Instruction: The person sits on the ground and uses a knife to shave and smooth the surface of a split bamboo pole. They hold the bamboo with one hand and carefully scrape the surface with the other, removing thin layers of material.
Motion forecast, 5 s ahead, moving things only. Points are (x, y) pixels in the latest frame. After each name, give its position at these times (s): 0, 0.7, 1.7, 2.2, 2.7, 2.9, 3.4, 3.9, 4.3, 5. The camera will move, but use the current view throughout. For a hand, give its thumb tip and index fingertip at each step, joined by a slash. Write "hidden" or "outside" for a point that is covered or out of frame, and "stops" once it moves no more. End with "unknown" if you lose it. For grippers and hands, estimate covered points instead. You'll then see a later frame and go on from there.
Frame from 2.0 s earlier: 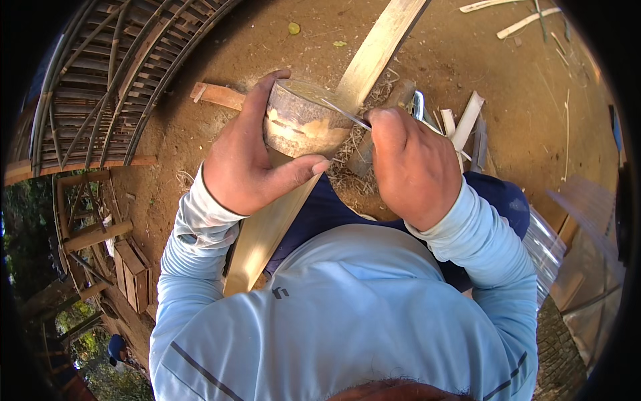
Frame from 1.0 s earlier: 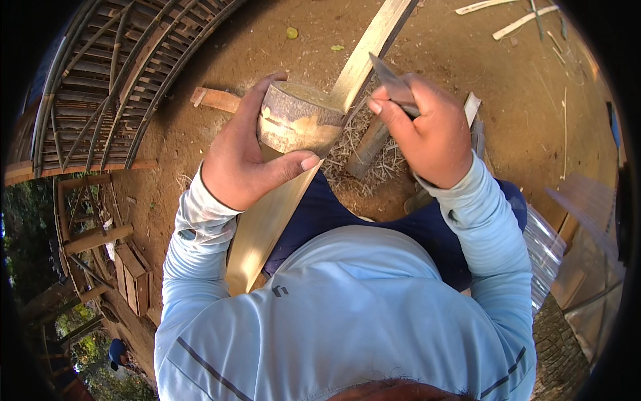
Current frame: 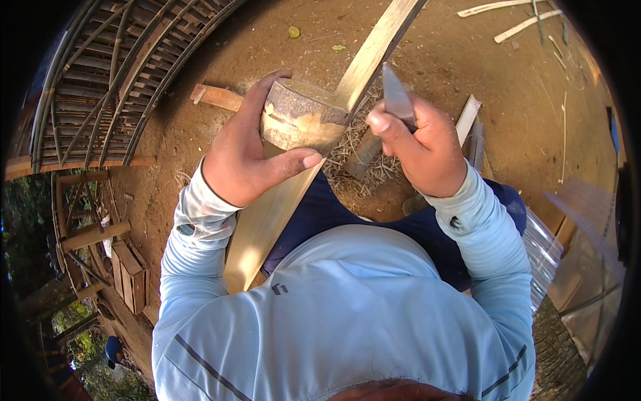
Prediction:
carved bamboo tube with split extension: (304, 122) (327, 133) (326, 136) (323, 135) (329, 142) (331, 143) (334, 146) (335, 147) stops
small knife with dark handle: (400, 108) (406, 87) (418, 116) (397, 135) (443, 164) (405, 211) (414, 186) (407, 187) stops
left hand: (318, 161)/(285, 76) (332, 174)/(290, 79) (331, 176)/(288, 80) (328, 177)/(288, 80) (313, 184)/(309, 93) (316, 180)/(322, 72) (285, 136)/(369, 131) (283, 127)/(364, 138) (315, 160)/(342, 91) (325, 177)/(326, 86)
right hand: (374, 119)/(374, 121) (409, 98)/(411, 93) (394, 138)/(385, 117) (372, 143)/(380, 141) (433, 161)/(414, 155) (392, 219)/(373, 207) (408, 184)/(387, 183) (404, 184)/(383, 185) unknown

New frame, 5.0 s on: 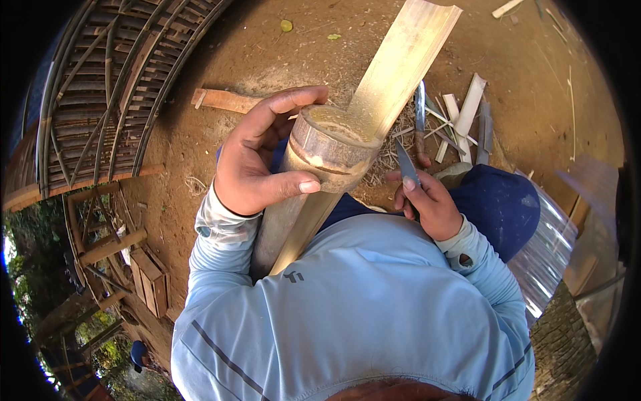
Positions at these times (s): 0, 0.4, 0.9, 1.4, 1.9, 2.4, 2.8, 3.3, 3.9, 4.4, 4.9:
carved bamboo tube with split extension: (333, 152) (333, 152) (328, 150) (326, 150) (324, 151) (327, 151) (320, 151) (315, 152) (311, 152) stops
small knife with dark handle: (411, 178) (410, 177) (426, 156) (401, 126) (411, 112) (467, 90) (503, 78) (403, 135) (390, 135) (380, 142) (395, 116)
left hand: (320, 187)/(314, 89) (318, 178)/(329, 90) (274, 174)/(354, 133) (273, 179)/(355, 145) (283, 190)/(352, 141) (283, 192)/(352, 145) (272, 173)/(354, 142) (267, 172)/(351, 139) (263, 176)/(347, 133) (255, 178)/(348, 138) (257, 177)/(349, 139)
right hand: (404, 178)/(388, 180) (407, 175)/(387, 179) (429, 163)/(414, 139) (389, 141)/(409, 111) (397, 124)/(427, 116) (530, 46)/(528, 48) (496, 84)/(479, 68) (403, 153)/(416, 122) (385, 152)/(409, 134) (378, 163)/(398, 129) (388, 132)/(414, 115)

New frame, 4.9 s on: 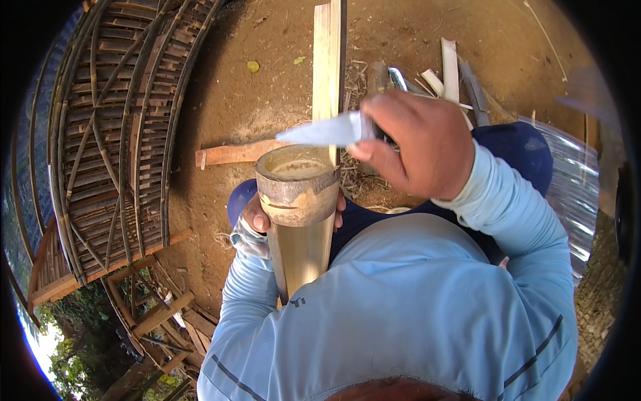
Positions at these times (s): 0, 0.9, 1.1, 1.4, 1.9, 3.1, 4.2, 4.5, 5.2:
small knife with dark handle: (358, 127) (362, 133) (361, 138) (363, 130) (367, 111) (362, 43) (363, 41) outside (414, 11)
right hand: (356, 147)/(376, 118) (358, 149)/(379, 122) (360, 154)/(375, 125) (361, 137)/(376, 113) (369, 126)/(379, 100) (363, 64)/(387, 53) (360, 41)/(385, 39) outside/(389, 11) (418, 2)/(385, 25)

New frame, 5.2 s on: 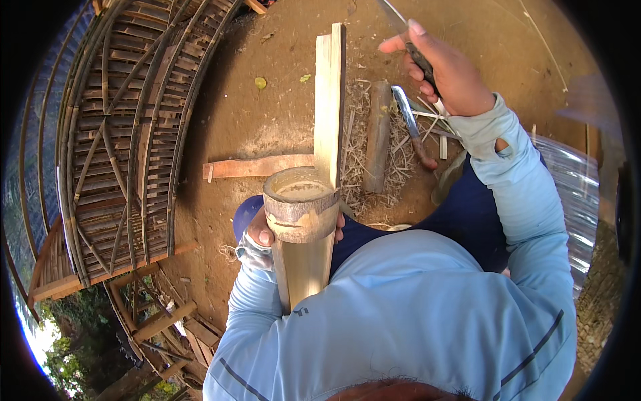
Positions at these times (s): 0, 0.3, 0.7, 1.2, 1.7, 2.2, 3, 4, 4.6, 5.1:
carved bamboo tube with split extension: (301, 209) (303, 208) (305, 205) (311, 209) (314, 209) (314, 208) (305, 209) stops
small knife with dark handle: (412, 35) (419, 42) (408, 58) (365, 171) (365, 155) (373, 60) (368, 178) (382, 78) (360, 173) (358, 114)
left hand: (263, 243)/(332, 190) (263, 233)/(337, 183) (263, 240)/(332, 185) (277, 245)/(335, 185) (286, 252)/(328, 185) (284, 253)/(329, 186) (265, 241)/(326, 184) (272, 245)/(328, 184) stops
right hand: (415, 26)/(384, 49) (426, 31)/(389, 50) (416, 62)/(387, 68) (366, 186)/(369, 154) (365, 172)/(369, 138) (376, 76)/(392, 59) (364, 191)/(369, 159) (379, 96)/(390, 86) (357, 188)/(363, 157) (357, 126)/(367, 100)

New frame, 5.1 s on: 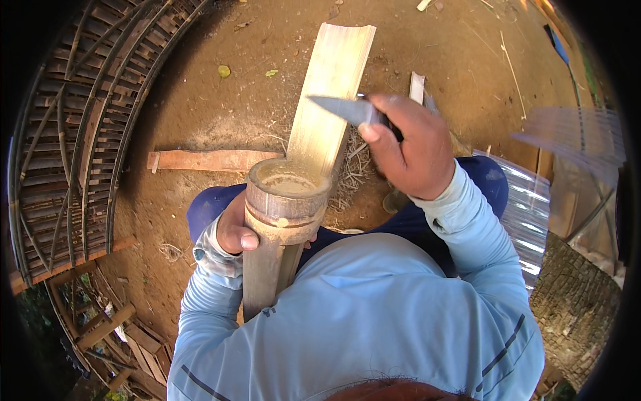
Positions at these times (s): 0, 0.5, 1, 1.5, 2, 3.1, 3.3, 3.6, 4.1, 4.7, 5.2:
carved bamboo tube with split extension: (287, 204) (287, 201) (279, 189) (287, 185) (308, 188) (328, 204) (326, 198) (327, 199) (319, 202) (299, 207) (295, 207)
small knife with dark handle: (364, 112) (420, 54) (402, 99) (392, 110) (380, 116) (404, 180) (395, 181) (390, 177) (376, 166) (356, 167) (354, 144)
left hand: (253, 244)/(305, 180) (252, 240)/(305, 178) (252, 231)/(297, 178) (271, 224)/(293, 170) (287, 226)/(304, 164) (290, 232)/(337, 182) (287, 203)/(351, 179) (293, 218)/(343, 178) (304, 243)/(322, 159) (281, 243)/(305, 170) (280, 243)/(294, 168)
right hand: (364, 124)/(372, 101) (426, 53)/(395, 62) (395, 108)/(389, 67) (391, 115)/(372, 102) (379, 126)/(371, 106) (400, 192)/(404, 159) (393, 195)/(395, 166) (389, 191)/(388, 161) (383, 181)/(375, 159) (358, 180)/(358, 157) (357, 159)/(356, 135)

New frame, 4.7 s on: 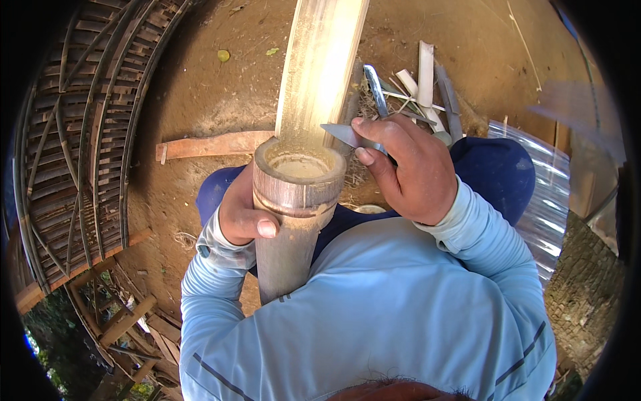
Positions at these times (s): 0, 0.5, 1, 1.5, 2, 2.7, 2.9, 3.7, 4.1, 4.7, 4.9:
carved bamboo tube with split extension: (298, 187) (294, 187) (295, 187) (296, 185) (297, 184) (295, 177) (291, 172) (291, 168) (285, 177) stops
small knife with dark handle: (359, 139) (355, 113) (349, 139) (351, 126) (352, 103) (385, 41) (382, 29) outside (409, 69) (360, 132) (353, 135)
left hand: (275, 229)/(306, 146) (276, 228)/(294, 145) (281, 228)/(293, 142) (284, 228)/(296, 139) (288, 230)/(295, 138) (286, 225)/(294, 138) (282, 220)/(294, 137) (279, 216)/(296, 135) (261, 215)/(294, 143) stops
right hand: (363, 153)/(360, 127) (359, 130)/(356, 103) (354, 151)/(348, 124) (357, 135)/(353, 109) (357, 122)/(353, 96) (376, 63)/(373, 42) (384, 37)/(385, 20) outside (412, 74)/(407, 63) (364, 147)/(360, 125) (357, 149)/(353, 130)

